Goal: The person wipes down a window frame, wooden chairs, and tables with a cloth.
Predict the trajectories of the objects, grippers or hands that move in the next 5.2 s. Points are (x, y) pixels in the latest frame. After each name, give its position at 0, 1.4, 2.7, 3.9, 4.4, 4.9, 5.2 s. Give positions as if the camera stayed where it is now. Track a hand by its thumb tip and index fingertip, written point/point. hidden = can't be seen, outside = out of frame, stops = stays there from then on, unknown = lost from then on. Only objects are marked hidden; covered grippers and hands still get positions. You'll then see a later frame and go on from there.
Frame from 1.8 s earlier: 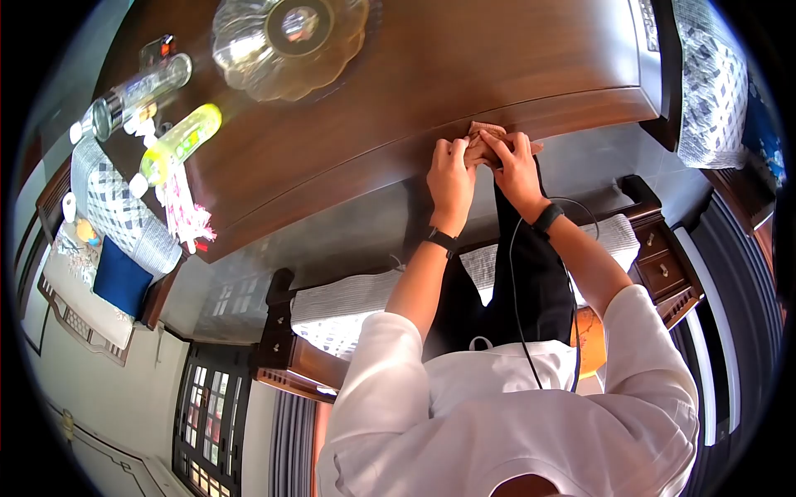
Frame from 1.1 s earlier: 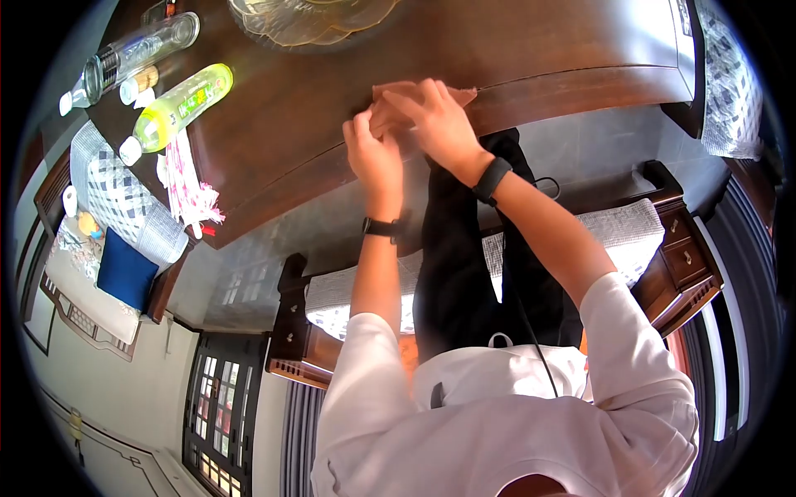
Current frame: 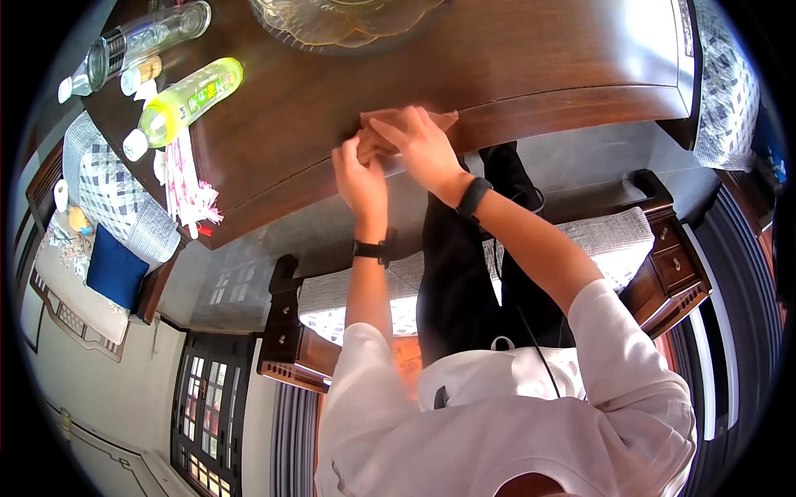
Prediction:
brown cleaning cloth: (386, 132) (398, 61) (399, 153) (490, 136) (326, 179) (302, 141) (387, 129)
left hand: (371, 153)/(361, 136) (383, 74)/(369, 54) (381, 175)/(373, 153) (473, 153)/(470, 133) (318, 198)/(308, 184) (298, 152)/(286, 142) (364, 144)/(362, 126)
right hand: (394, 143)/(375, 122) (409, 66)/(385, 39) (415, 172)/(388, 144) (499, 156)/(488, 122) (338, 192)/(312, 172) (314, 153)/(291, 136) (406, 150)/(386, 117)

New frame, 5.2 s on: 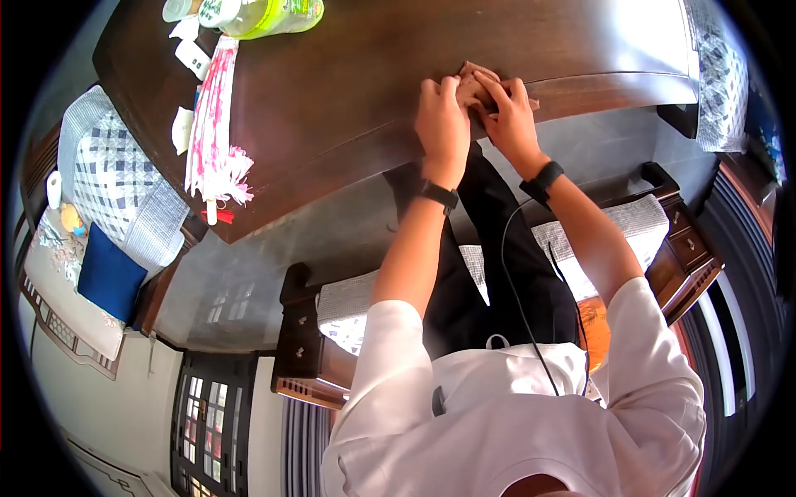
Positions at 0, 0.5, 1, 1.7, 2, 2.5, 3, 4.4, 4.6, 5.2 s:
brown cleaning cloth: (479, 88) (381, 131) (440, 57) (410, 107) (356, 43) (402, 131) (345, 131) (296, 143) (348, 135) (296, 149)
left hand: (454, 101)/(456, 82) (367, 155)/(358, 137) (418, 73)/(412, 54) (395, 131)/(387, 113) (343, 61)/(330, 50) (390, 151)/(381, 134) (335, 149)/(323, 134) (293, 158)/(280, 148) (337, 153)/(328, 137) (293, 165)/(279, 155)
right hand: (491, 113)/(479, 76) (385, 142)/(372, 121) (449, 76)/(432, 40) (424, 123)/(399, 100) (369, 57)/(344, 32) (414, 143)/(392, 119) (359, 143)/(335, 124) (314, 153)/(285, 137) (365, 147)/(336, 124) (310, 156)/(287, 144)

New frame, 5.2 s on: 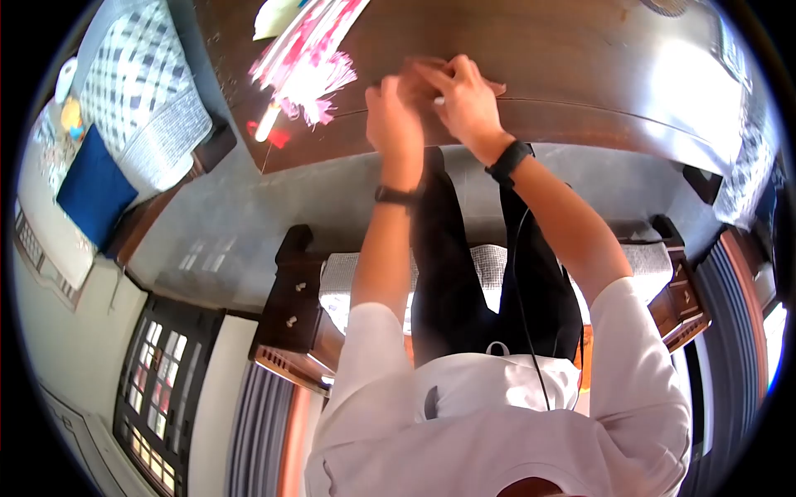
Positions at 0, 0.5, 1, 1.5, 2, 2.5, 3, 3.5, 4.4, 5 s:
brown cleaning cloth: (427, 82) (505, 97) (485, 125) (307, 168) (214, 247) (117, 290) (110, 274) (104, 270) (101, 271) (95, 266)
left hand: (413, 98)/(402, 80) (483, 101)/(481, 96) (473, 142)/(465, 135) (311, 186)/(298, 180) (228, 248)/(218, 245) (118, 290)/(118, 289) (109, 272)/(116, 273) (101, 268)/(108, 269) (98, 268)/(103, 269) (93, 264)/(96, 264)
right hand: (438, 96)/(420, 72) (505, 110)/(500, 81) (504, 137)/(477, 113) (334, 169)/(296, 165) (216, 254)/(200, 249) (120, 286)/(109, 292) (112, 278)/(104, 277) (106, 277)/(100, 270) (104, 272)/(96, 269) (97, 268)/(91, 265)

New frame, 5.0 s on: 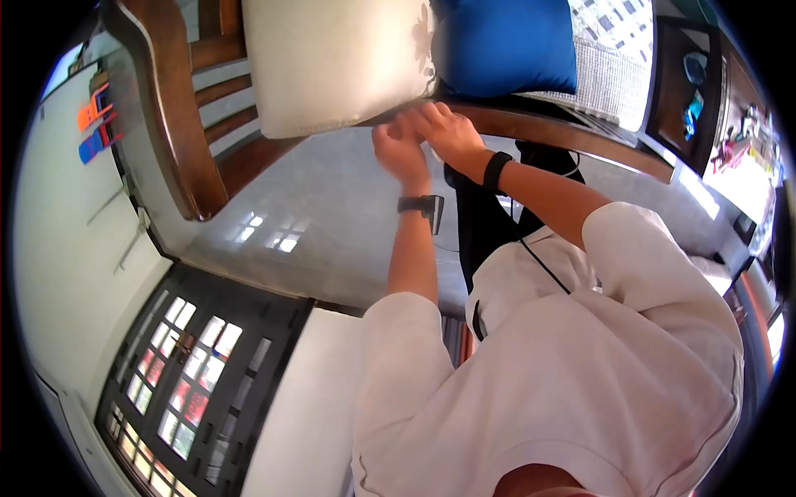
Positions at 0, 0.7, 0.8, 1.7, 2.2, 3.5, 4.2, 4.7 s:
brown cleaning cloth: (408, 124) (431, 142) (449, 144) (479, 119) (535, 146) (543, 122) (486, 113) (505, 113)
left hand: (398, 115)/(399, 124) (418, 140)/(409, 133) (443, 150)/(430, 138) (475, 121)/(474, 118) (538, 147)/(539, 150) (538, 128)/(542, 125) (484, 115)/(481, 105) (501, 116)/(499, 109)
right hand: (430, 131)/(408, 110) (429, 153)/(426, 137) (451, 156)/(452, 145) (479, 118)/(484, 119) (537, 137)/(549, 146) (539, 119)/(545, 117) (487, 118)/(487, 112) (502, 115)/(506, 108)

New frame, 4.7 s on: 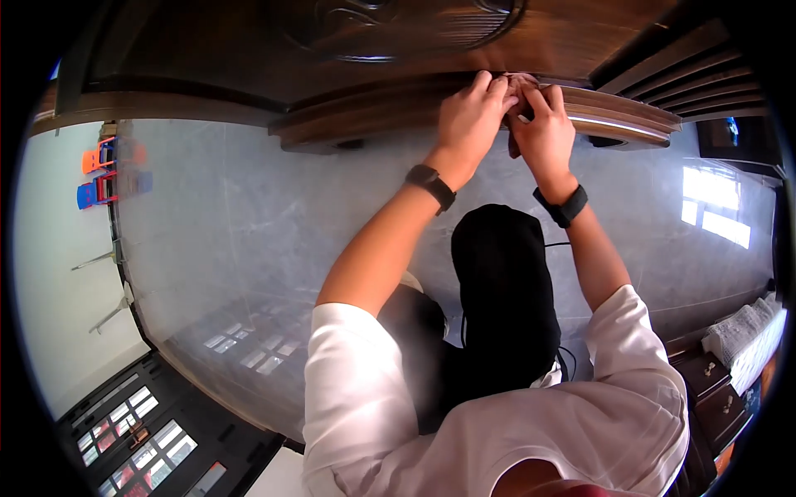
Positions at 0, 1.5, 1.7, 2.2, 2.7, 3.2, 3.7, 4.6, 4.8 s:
brown cleaning cloth: (519, 96) (290, 131) (280, 138) (278, 138) (244, 134) (255, 128) (204, 131) (227, 76) (145, 69)
left hand: (511, 101)/(503, 85) (282, 138)/(277, 119) (271, 147)/(266, 132) (267, 141)/(261, 126) (232, 136)/(224, 120) (247, 144)/(236, 127) (201, 147)/(183, 134) (233, 96)/(214, 77) (153, 87)/(126, 77)
right hand: (514, 106)/(519, 84) (298, 148)/(288, 115) (281, 152)/(278, 114) (277, 145)/(283, 112) (245, 140)/(255, 106) (261, 136)/(270, 111) (213, 140)/(216, 103) (228, 87)/(195, 69) (166, 65)/(120, 54)

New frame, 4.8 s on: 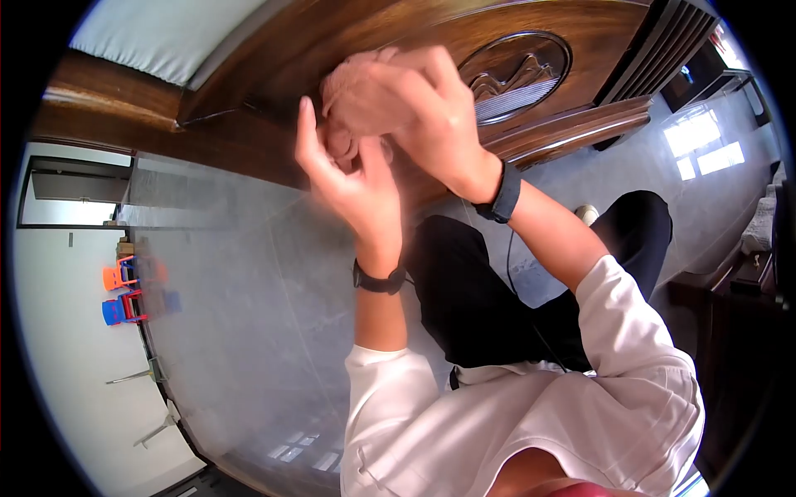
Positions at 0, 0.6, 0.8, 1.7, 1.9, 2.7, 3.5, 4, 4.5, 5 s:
brown cleaning cloth: (364, 99) (489, 100) (457, 97) (404, 102) (510, 35) (584, 119) (494, 152) (446, 134) (413, 148) (526, 85)
left hand: (361, 122)/(322, 105) (468, 124)/(459, 102) (429, 121)/(420, 91) (390, 124)/(374, 109) (478, 52)/(469, 24) (580, 129)/(568, 125) (492, 157)/(480, 156) (433, 164)/(418, 134) (408, 172)/(389, 157) (505, 108)/(504, 79)
right hand: (382, 103)/(367, 69) (488, 105)/(494, 81) (455, 103)/(458, 76) (411, 109)/(404, 83) (511, 41)/(519, 6) (583, 127)/(589, 110) (500, 159)/(501, 135) (454, 167)/(453, 113) (427, 164)/(420, 140) (518, 103)/(532, 78)

